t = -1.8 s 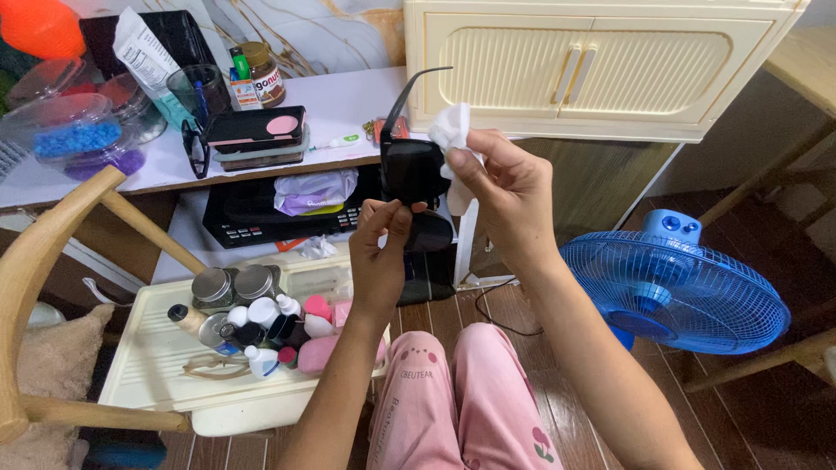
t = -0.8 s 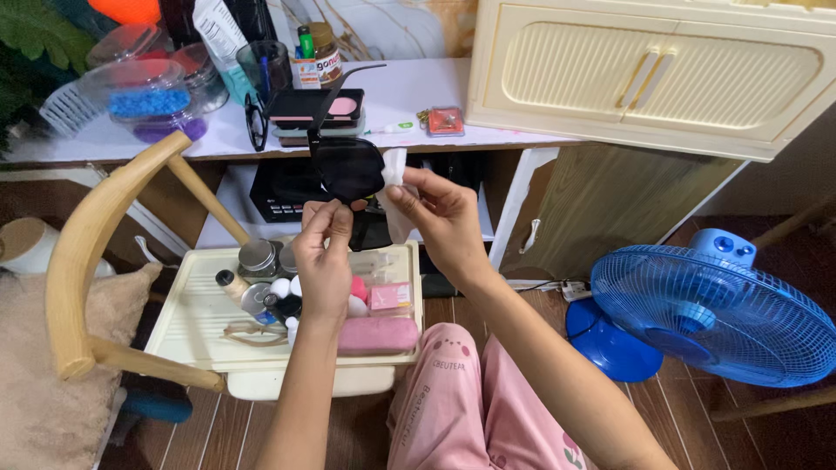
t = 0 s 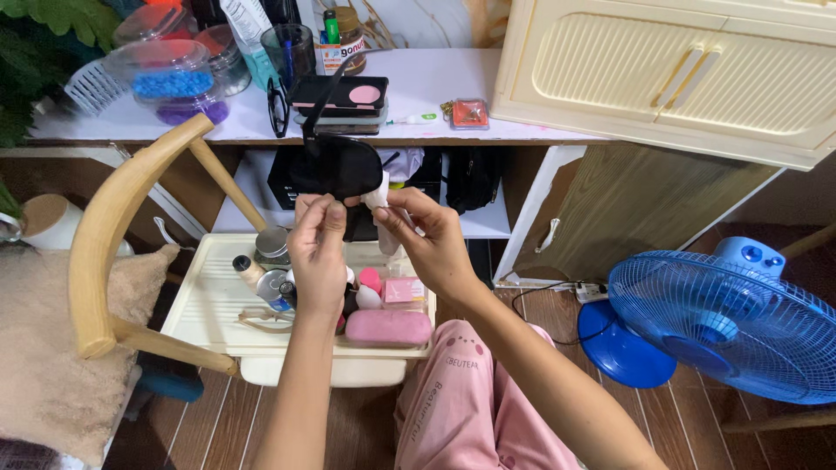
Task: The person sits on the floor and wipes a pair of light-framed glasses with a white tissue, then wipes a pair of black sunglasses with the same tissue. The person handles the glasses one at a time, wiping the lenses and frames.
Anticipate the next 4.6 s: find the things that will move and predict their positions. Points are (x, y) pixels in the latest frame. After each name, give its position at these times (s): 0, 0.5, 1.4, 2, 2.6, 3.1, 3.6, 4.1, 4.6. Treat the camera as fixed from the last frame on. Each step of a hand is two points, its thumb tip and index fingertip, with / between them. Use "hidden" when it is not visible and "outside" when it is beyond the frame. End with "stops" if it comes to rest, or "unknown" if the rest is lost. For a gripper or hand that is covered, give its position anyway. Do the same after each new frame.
black sunglasses: (344, 176) (368, 146) (424, 157) (460, 177) (441, 171) (442, 188) (439, 184) (453, 169) (449, 167)
white tissue: (380, 206) (405, 182) (478, 179) (488, 141) (497, 174) (512, 203) (573, 184) (522, 199) (468, 247)
left hand: (339, 205)/(347, 201) (362, 178)/(375, 172) (423, 186)/(393, 157) (451, 197)/(448, 185) (424, 192)/(418, 180) (422, 211)/(418, 193) (418, 211)/(417, 191) (446, 191)/(444, 183) (450, 181)/(452, 187)
right hand: (377, 215)/(367, 200) (403, 196)/(396, 183) (475, 192)/(473, 180) (487, 155)/(485, 139) (487, 199)/(500, 181) (521, 223)/(528, 209) (579, 192)/(578, 184) (529, 198)/(529, 194) (468, 251)/(475, 235)

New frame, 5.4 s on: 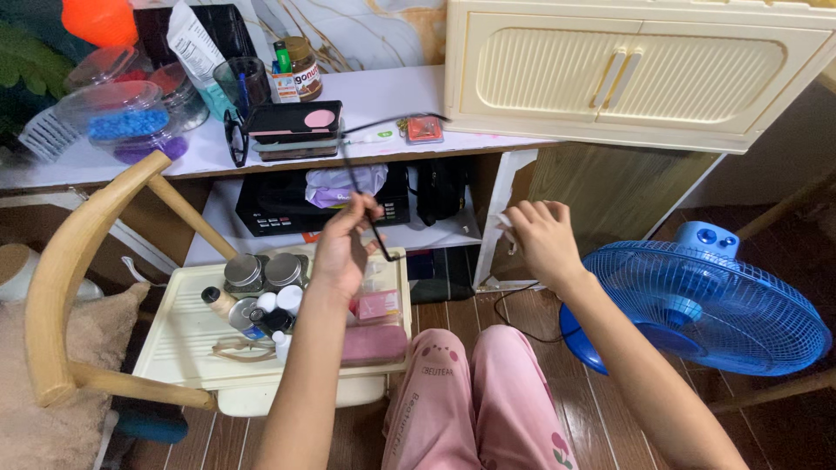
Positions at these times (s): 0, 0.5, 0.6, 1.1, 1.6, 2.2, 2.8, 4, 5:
black sunglasses: (359, 189) (382, 208) (395, 211) (431, 221) (450, 231) (434, 222) (438, 204) (441, 201) (475, 226)
white tissue: (506, 227) (469, 252) (471, 247) (484, 262) (510, 197) (507, 256) (477, 272) (493, 267) (498, 208)
left hand: (354, 196)/(369, 205) (381, 210)/(393, 207) (394, 214)/(405, 212) (420, 219)/(433, 220) (435, 233)/(447, 241) (427, 228)/(439, 231) (443, 219)/(453, 219) (450, 224)/(463, 212) (491, 249)/(495, 228)
right hand: (508, 231)/(510, 219) (472, 242)/(459, 250) (475, 230)/(460, 242) (476, 241)/(458, 236) (499, 199)/(507, 148) (521, 235)/(491, 218) (483, 277)/(487, 260) (497, 268)/(499, 248) (503, 202)/(505, 186)

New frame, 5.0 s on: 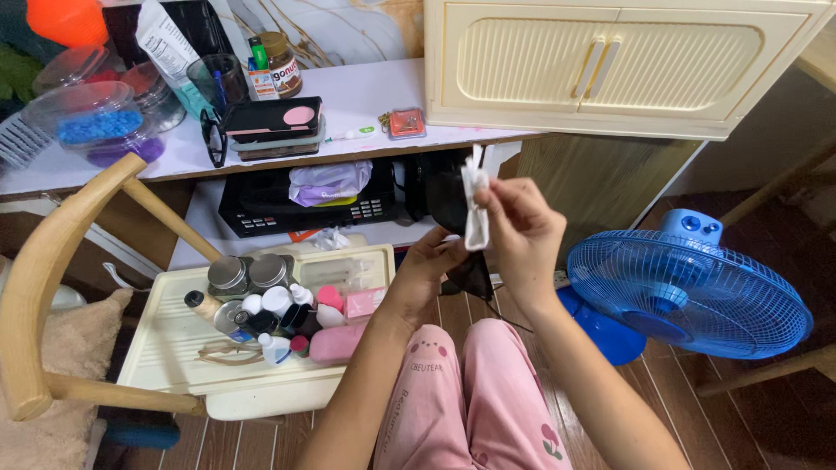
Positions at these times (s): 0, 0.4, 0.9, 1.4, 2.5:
black sunglasses: (455, 219) (441, 209) (416, 196) (349, 199) (222, 357)
white tissue: (475, 201) (463, 237) (450, 270) (448, 269) (268, 394)
left hand: (471, 243)/(476, 221) (445, 228)/(454, 218) (415, 210)/(423, 207) (351, 210)/(365, 203) (228, 347)/(232, 350)
right hand: (481, 194)/(482, 178) (464, 236)/(464, 216) (455, 273)/(458, 253) (454, 273)/(455, 253) (271, 391)/(252, 370)

